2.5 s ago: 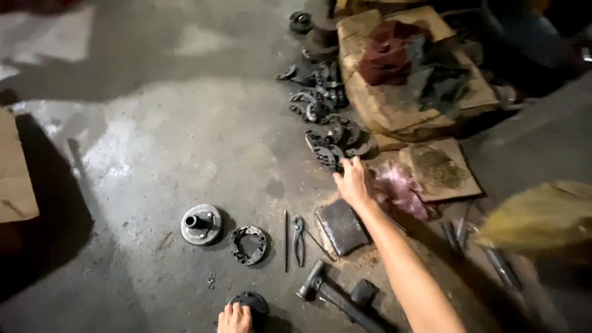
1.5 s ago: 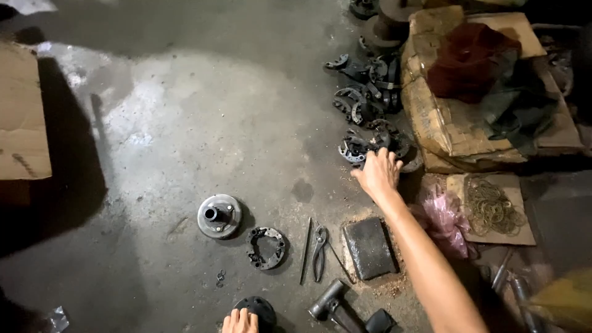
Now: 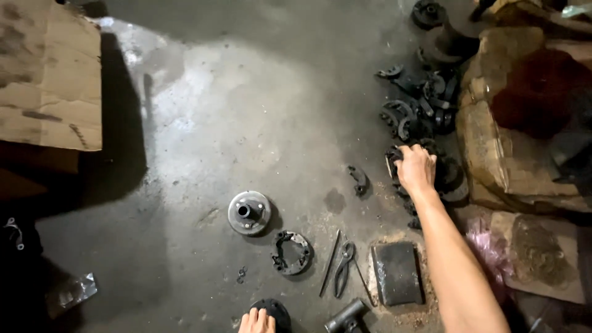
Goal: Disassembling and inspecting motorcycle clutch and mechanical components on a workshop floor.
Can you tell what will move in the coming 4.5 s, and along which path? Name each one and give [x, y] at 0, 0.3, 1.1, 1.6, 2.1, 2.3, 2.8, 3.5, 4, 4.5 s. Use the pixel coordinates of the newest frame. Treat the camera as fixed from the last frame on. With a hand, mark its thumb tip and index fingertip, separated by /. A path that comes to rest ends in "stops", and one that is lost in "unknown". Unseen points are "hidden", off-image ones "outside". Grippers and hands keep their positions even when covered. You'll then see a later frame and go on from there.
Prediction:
round clutch drive plate: [270, 315] [270, 315] [270, 315] [270, 315] [270, 315] [270, 315] [270, 315] [270, 315] [282, 324] [274, 320]
curved clutch shoe: [396, 154] [368, 165] [401, 136] [396, 145] hidden hidden hidden hidden hidden hidden
left hand: [264, 318]/[266, 323] [266, 319]/[267, 324] [274, 324]/[275, 326] [271, 323]/[272, 325] [269, 322]/[269, 328] [269, 321]/[270, 322] [269, 322]/[270, 321] [269, 330]/[272, 324] [279, 329]/[278, 314] outside
right hand: [399, 162]/[401, 148] [366, 172]/[371, 168] [403, 147]/[404, 133] [403, 153]/[404, 151] [412, 149]/[423, 131] [405, 183]/[412, 164] [399, 192]/[410, 176] [412, 216]/[418, 211] outside [277, 323]/[277, 307]

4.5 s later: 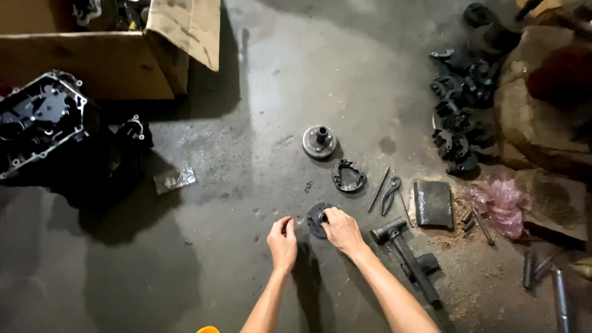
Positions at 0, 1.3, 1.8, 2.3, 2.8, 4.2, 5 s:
round clutch drive plate: [322, 220] [360, 214] [362, 220] [371, 213] [393, 213] [441, 198] [427, 207]
steel hammer: [405, 256] [405, 256] [405, 256] [405, 256] [405, 256] [401, 239] [496, 212]
short metal sleeve: [467, 216] [467, 216] [467, 216] [476, 215] [481, 268] hidden hidden
left hand: [292, 222]/[291, 219] [337, 197]/[356, 197] [349, 217]/[348, 217] [359, 209]/[358, 212] [379, 208]/[381, 210] [429, 191]/[424, 194] [422, 203]/[410, 204]
right hand: [323, 224]/[325, 212] [372, 226]/[370, 222] [479, 249]/[479, 245] [470, 219]/[473, 225] [477, 269]/[482, 265] [404, 240]/[413, 224] [485, 202]/[483, 217]

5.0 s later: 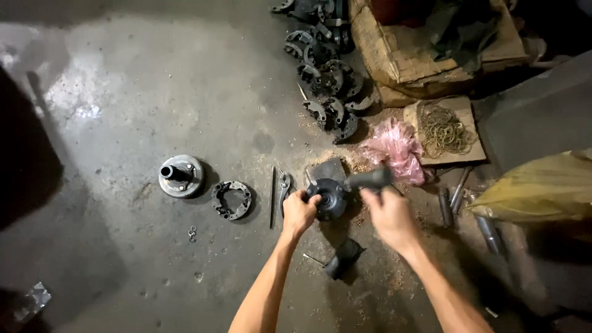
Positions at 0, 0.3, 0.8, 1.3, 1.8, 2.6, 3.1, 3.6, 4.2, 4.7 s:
round clutch drive plate: [327, 199] [328, 200] [326, 198] [331, 199] [330, 200] [325, 204] [323, 203] [314, 210] [302, 227] [309, 233]
steel hammer: [379, 192] [385, 206] [380, 207] [409, 193] [417, 191] [375, 213] [385, 251] [399, 260] stops
short metal sleeve: hidden hidden hidden hidden hidden hidden hidden [347, 206] [324, 252] [331, 247]
left hand: [319, 198]/[311, 203] [320, 199]/[313, 204] [318, 197]/[312, 203] [323, 199]/[316, 203] [322, 199]/[316, 204] [318, 204]/[311, 210] [318, 205]/[311, 213] [302, 212]/[304, 223] [291, 234]/[293, 243] [295, 235]/[296, 246]
right hand: [361, 194]/[366, 208] [368, 204]/[372, 200] [363, 204]/[365, 186] [388, 191]/[391, 174] [394, 195]/[390, 177] [362, 213]/[367, 226] [370, 232]/[378, 212] [340, 214]/[342, 202] [323, 258]/[322, 246] [322, 252]/[323, 243]

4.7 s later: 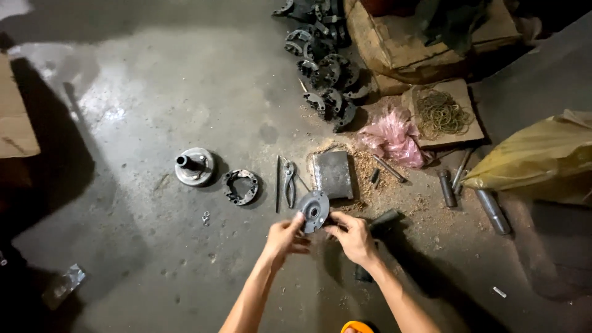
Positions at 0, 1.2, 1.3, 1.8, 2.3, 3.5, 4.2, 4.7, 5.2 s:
round clutch drive plate: [314, 212] [326, 193] [327, 193] [327, 191] [324, 188] [326, 187] [325, 189] [315, 203] [294, 213]
steel hammer: [402, 246] [438, 198] [404, 199] [396, 190] [378, 184] [363, 185] [408, 245] stops
short metal sleeve: [333, 222] hidden hidden hidden hidden hidden hidden [353, 198] [315, 230]
left hand: [300, 213]/[302, 226] [316, 191]/[312, 196] [321, 192]/[313, 196] [319, 189]/[312, 193] [316, 186]/[309, 190] [318, 185]/[310, 190] [317, 188]/[309, 194] [302, 204]/[304, 213] [280, 218]/[288, 222]
right hand: [325, 228]/[326, 221] [420, 200]/[413, 189] [387, 188]/[368, 199] [431, 171]/[380, 177] [362, 179]/[361, 156] [350, 187]/[353, 204] [357, 206]/[357, 186] [346, 204]/[344, 195] [314, 240]/[311, 224]

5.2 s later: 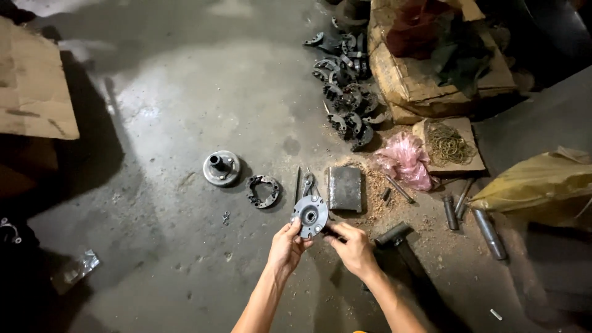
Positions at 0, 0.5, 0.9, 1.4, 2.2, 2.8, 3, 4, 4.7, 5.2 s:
round clutch drive plate: [310, 216] [317, 231] [334, 192] [340, 188] [338, 190] [338, 195] [336, 193] [335, 190] stops
steel hammer: [410, 259] [410, 259] [410, 259] [410, 259] [404, 246] [406, 191] [392, 188] [360, 190] [397, 148] [399, 220]
left hand: [296, 220]/[302, 224] [308, 228]/[299, 222] [326, 191]/[316, 192] [327, 187]/[318, 192] [332, 193]/[326, 196] [332, 193]/[324, 196] [329, 192]/[321, 195] stops
right hand: [328, 240]/[327, 225] [337, 244]/[333, 227] [357, 209]/[368, 194] [329, 210]/[366, 187] [396, 252]/[407, 241] [392, 192]/[393, 183] [375, 191]/[381, 202] [351, 195]/[366, 188] [384, 148]/[383, 171] [385, 223]/[392, 226]

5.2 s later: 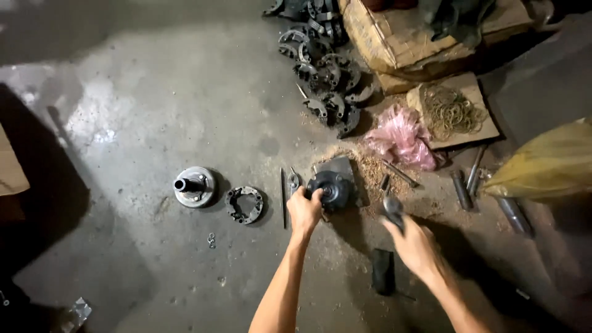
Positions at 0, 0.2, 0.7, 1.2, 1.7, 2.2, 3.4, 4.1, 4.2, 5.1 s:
round clutch drive plate: [327, 191] [326, 190] [331, 225] [284, 249] [240, 297] [222, 288] [217, 286] [246, 295] [230, 309] [230, 314]
steel hammer: [400, 220] [419, 239] [418, 255] stops
clutch shoe ring assembly: [245, 204] [245, 204] [245, 204] [245, 204] [245, 204] [245, 204] [245, 204] [249, 208] [248, 207] [225, 251]
short metal sleeve: hidden hidden [353, 211] [388, 180] [343, 299] [347, 310] hidden hidden hidden hidden
left hand: [319, 192]/[311, 197] [316, 193]/[307, 199] [318, 222]/[317, 231] [275, 249]/[272, 249] [234, 314]/[237, 306] [159, 311]/[158, 313] [239, 293]/[217, 283] [260, 301]/[249, 298] [230, 302]/[224, 296] [209, 269]/[203, 257]
right hand: [385, 225]/[393, 224] [408, 241]/[421, 228] [347, 211]/[340, 206] [389, 187]/[389, 173] [341, 305]/[337, 294] [347, 318]/[342, 308] [285, 250]/[278, 236] [225, 225]/[242, 188] [227, 223]/[242, 192] [232, 258]/[226, 249]

